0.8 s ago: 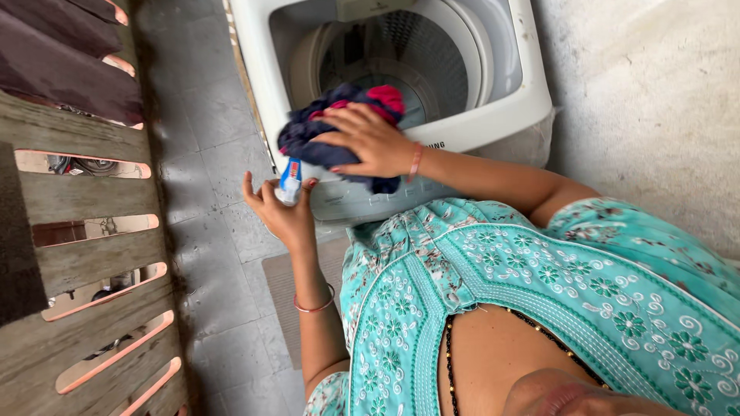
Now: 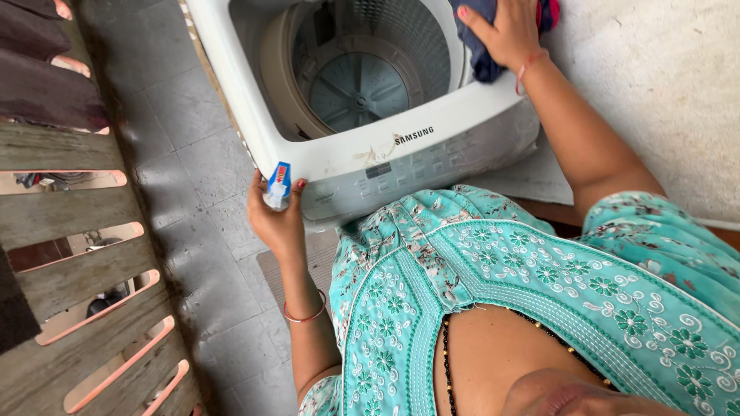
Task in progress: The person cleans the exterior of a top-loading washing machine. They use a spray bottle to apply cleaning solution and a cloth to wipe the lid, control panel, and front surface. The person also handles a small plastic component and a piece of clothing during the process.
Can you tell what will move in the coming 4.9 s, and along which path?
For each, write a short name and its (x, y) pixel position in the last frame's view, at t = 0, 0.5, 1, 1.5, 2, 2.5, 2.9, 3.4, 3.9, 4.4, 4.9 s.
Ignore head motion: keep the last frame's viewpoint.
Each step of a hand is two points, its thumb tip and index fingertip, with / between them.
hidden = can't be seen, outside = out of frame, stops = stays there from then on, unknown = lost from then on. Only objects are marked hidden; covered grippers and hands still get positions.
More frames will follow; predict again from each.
clear spray bottle with blue nozzle: (276, 193) (280, 192) (281, 184) (275, 190) (283, 200) (302, 207) (309, 207) (310, 211) (305, 204) (289, 203) (294, 214)
navy and pink cloth: (380, 48) (410, 3) (263, 33) (298, 132) (485, 74) (417, 114) (253, 76) outside outside (535, 60) (374, 167)
left hand: (303, 179)/(269, 185) (306, 181)/(274, 189) (304, 178)/(269, 179) (300, 180)/(263, 179) (303, 188)/(275, 190) (321, 200)/(294, 194) (322, 199)/(298, 196) (321, 204)/(302, 200) (317, 202)/(300, 192) (311, 196)/(287, 193) (310, 195)/(290, 198)

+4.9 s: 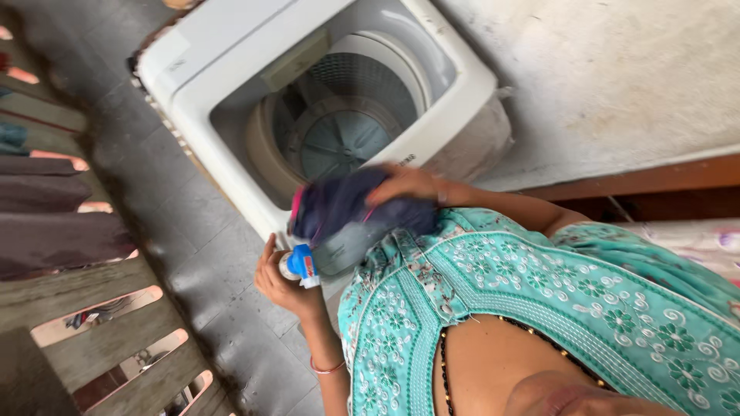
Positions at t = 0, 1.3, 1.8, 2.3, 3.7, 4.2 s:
clear spray bottle with blue nozzle: (295, 266) outside outside outside (171, 243) (285, 247)
navy and pink cloth: (358, 206) outside outside outside outside (253, 101)
white washing machine lid with window: (330, 104) outside outside outside (224, 25) (224, 25)
left hand: (306, 246)/(288, 253) outside outside outside (204, 220)/(176, 211) (300, 239)/(279, 245)
right hand: (376, 200)/(356, 184) (73, 10)/outside unknown

